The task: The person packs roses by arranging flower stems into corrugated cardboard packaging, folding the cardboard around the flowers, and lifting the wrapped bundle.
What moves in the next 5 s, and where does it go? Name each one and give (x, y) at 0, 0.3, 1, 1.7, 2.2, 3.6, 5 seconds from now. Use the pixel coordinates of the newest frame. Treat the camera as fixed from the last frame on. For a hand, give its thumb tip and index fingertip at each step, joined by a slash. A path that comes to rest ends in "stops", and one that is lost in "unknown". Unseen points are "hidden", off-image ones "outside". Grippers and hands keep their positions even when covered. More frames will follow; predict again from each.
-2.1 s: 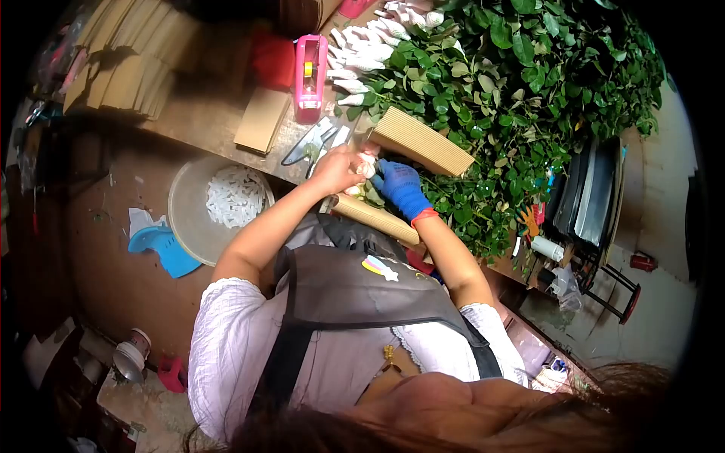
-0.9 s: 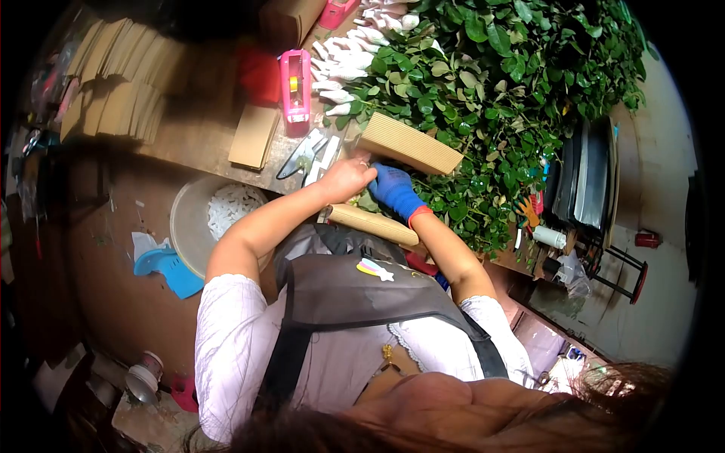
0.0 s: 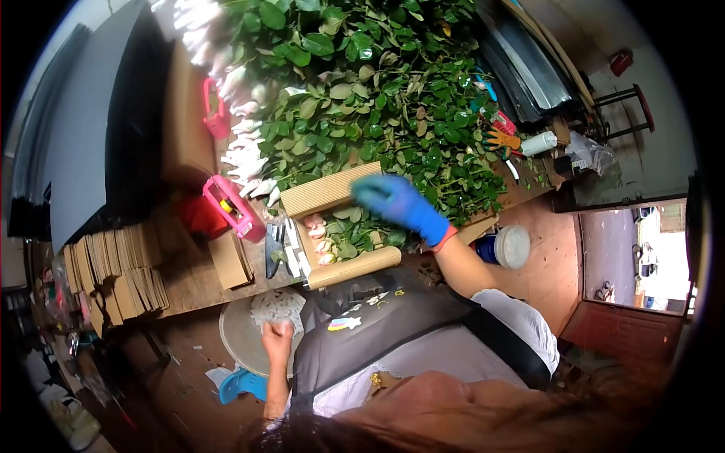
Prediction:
pink rose with leafy stem: hidden (401, 98) (401, 121) (341, 235) (334, 235) (335, 237) (328, 243)
left hand: (290, 323)/(280, 330) (318, 351)/(309, 352) (286, 280)/(279, 271) (317, 240)/(318, 241) (311, 238)/(310, 242) (328, 251)/(308, 241) (322, 241)/(303, 229)
right hand: (361, 199)/(354, 186) (411, 103)/(408, 92) (445, 112)/(434, 94) (349, 236)/(348, 224) (332, 234)/(335, 229) (333, 242)/(335, 236) (333, 250)/(338, 248)

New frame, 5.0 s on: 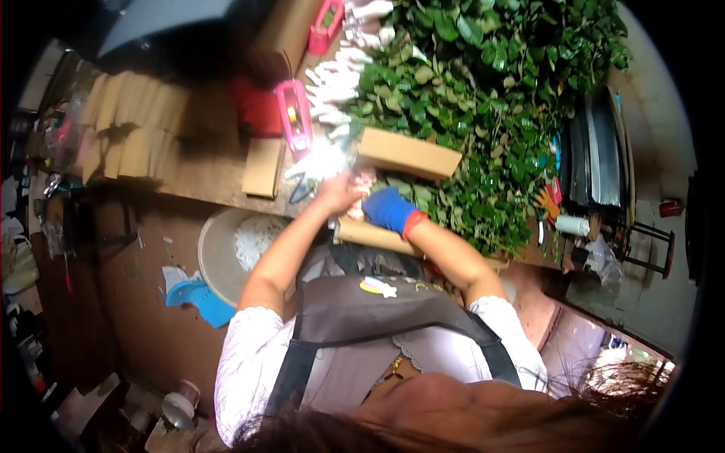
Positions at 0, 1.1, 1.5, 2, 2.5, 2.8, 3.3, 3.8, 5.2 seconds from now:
corrugated cardboard sheet: hidden (292, 14) (252, 53) (454, 127) (408, 158) (403, 164) (393, 147) (399, 152) (399, 159)
small cardboard strip: (262, 168) (262, 168) (262, 168) (262, 168) (262, 168) (262, 168) (262, 168) (262, 168) (374, 206)
left hand: (364, 196)/(350, 176) (253, 52)/(252, 53) (245, 119)/(246, 116) (349, 225)/(347, 218) (354, 184)/(351, 183) (352, 193)/(338, 192) (375, 217)/(379, 188) (379, 210)/(389, 193) (369, 202)/(371, 197)
right hand: (367, 210)/(370, 211) (381, 217)/(381, 204) (381, 211)/(380, 194) (469, 195)/(465, 170) (441, 208)/(445, 203) (388, 221)/(383, 215) (389, 186)/(392, 160) (287, 180)/(270, 161) (381, 197)/(390, 205)

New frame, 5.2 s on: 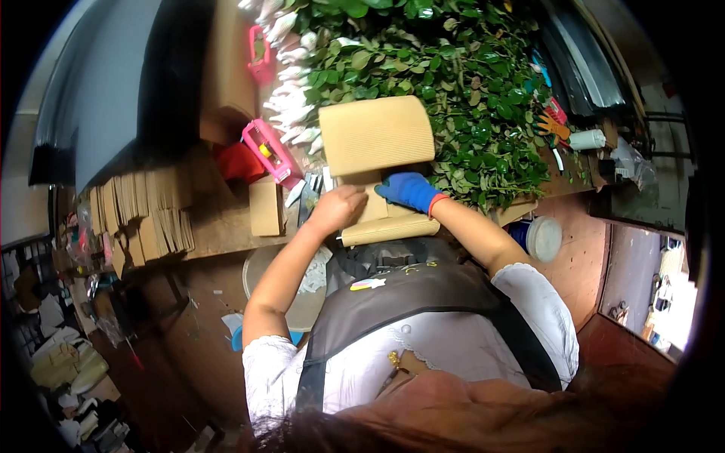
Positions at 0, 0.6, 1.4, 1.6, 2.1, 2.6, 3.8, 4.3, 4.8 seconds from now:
pink rose with leafy stem: hidden (409, 76) (433, 56) (441, 68) (444, 198) (427, 204) stops
pink rose with leafy stem: hidden hidden hidden hidden hidden hidden (386, 62) (432, 184) (425, 190)
left hand: (362, 203)/(362, 198) (367, 203)/(365, 200) (366, 204)/(366, 198) (365, 210)/(365, 198) (368, 219)/(373, 201) (365, 218)/(370, 208) (367, 206)/(371, 194) (372, 206)/(365, 176) (372, 196)/(375, 182)
right hand: (376, 191)/(390, 194) (419, 100)/(419, 81) (493, 72)/(490, 56) (513, 97)/(507, 78) (488, 206)/(482, 192) (440, 95)/(434, 81) (408, 55)/(408, 47) (470, 178)/(465, 171) (439, 66)/(439, 60)

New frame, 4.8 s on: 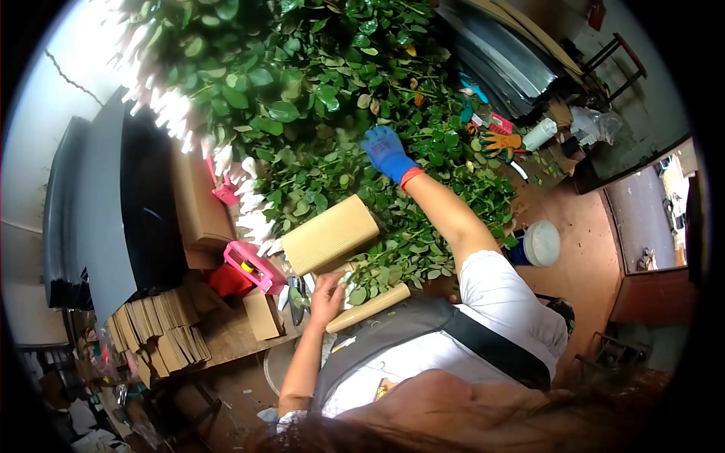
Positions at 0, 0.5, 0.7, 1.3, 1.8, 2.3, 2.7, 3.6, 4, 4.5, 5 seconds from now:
pink rose with leafy stem: (346, 159) (347, 199) (401, 234) (397, 242) (397, 242) (397, 242) (397, 242) (397, 242) (397, 242) (397, 242) (393, 248)
pink rose with leafy stem: hidden hidden hidden (367, 175) (364, 148) (392, 234) (382, 240) (372, 243) (374, 241) (368, 249) (368, 249)
white mesh bud sleeves: hidden hidden hidden hidden hidden hidden (340, 264) (291, 285) (303, 287) (292, 293) (287, 292)
left hand: (344, 285)/(343, 273) (342, 283)/(341, 274) (345, 287)/(330, 268) (344, 283)/(333, 268) (343, 282)/(331, 268) (343, 280)/(331, 268) (343, 280)/(328, 269) (294, 290)/(301, 294) (322, 271)/(324, 275) (308, 292)/(307, 298) (297, 293)/(301, 298)
right hand: (368, 144)/(366, 139) (423, 170)/(413, 160) (449, 207)/(438, 202) (406, 186)/(400, 174) (403, 140)/(397, 130) (432, 214)/(424, 202) (356, 261)/(357, 249) (345, 265)/(352, 256) (351, 266)/(350, 251) (349, 275)/(351, 257) (353, 274)/(355, 259)

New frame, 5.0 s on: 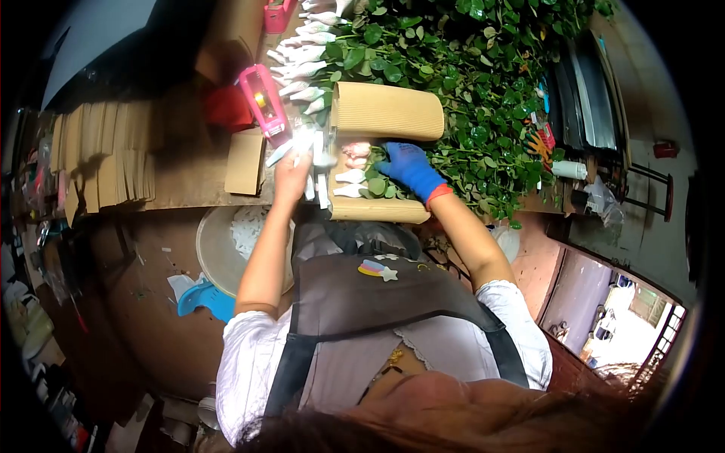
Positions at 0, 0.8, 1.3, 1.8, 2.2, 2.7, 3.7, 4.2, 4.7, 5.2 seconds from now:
white mesh bud sleeves: (301, 147) (307, 219) (300, 228) (314, 214) hidden hidden hidden hidden hidden hidden
left hand: (312, 153)/(313, 161) (309, 194)/(301, 199) (329, 195)/(323, 201) (350, 177)/(343, 189) (267, 247)/(254, 247) (356, 192)/(335, 153) (354, 185)/(343, 156) (358, 170)/(346, 158) (357, 169)/(339, 149) (356, 158)/(344, 152)
right hand: (377, 165)/(385, 151) (378, 178)/(381, 160) (371, 194)/(379, 185) (373, 194)/(379, 186) (373, 193)/(380, 187) (370, 189)/(377, 185) (367, 170)/(371, 163) (367, 172)/(367, 159) (365, 158)/(367, 150) (364, 152)/(374, 147)

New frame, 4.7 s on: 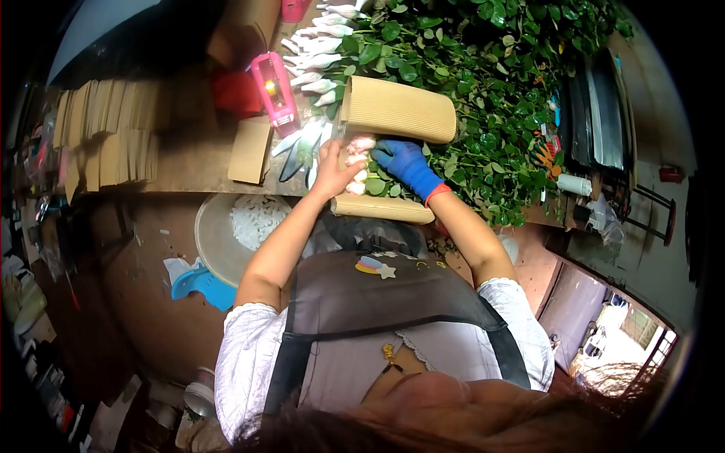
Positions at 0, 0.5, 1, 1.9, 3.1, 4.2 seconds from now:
corrugated cardboard sheet: (399, 117) (399, 117) (399, 117) (387, 194) (382, 182) (382, 197)
small cardboard strip: (249, 149) (249, 149) (249, 149) (249, 149) (249, 149) (363, 166)
left hand: (363, 166)/(347, 144) (363, 154)/(351, 148) (363, 157)/(348, 148) (349, 144)/(339, 129) (380, 176)/(397, 154) (337, 172)/(346, 149)
right hand: (373, 155)/(375, 148) (373, 149)/(382, 145) (375, 147)/(377, 143) (434, 174)/(427, 158) (267, 162)/(244, 144) (383, 165)/(393, 175)

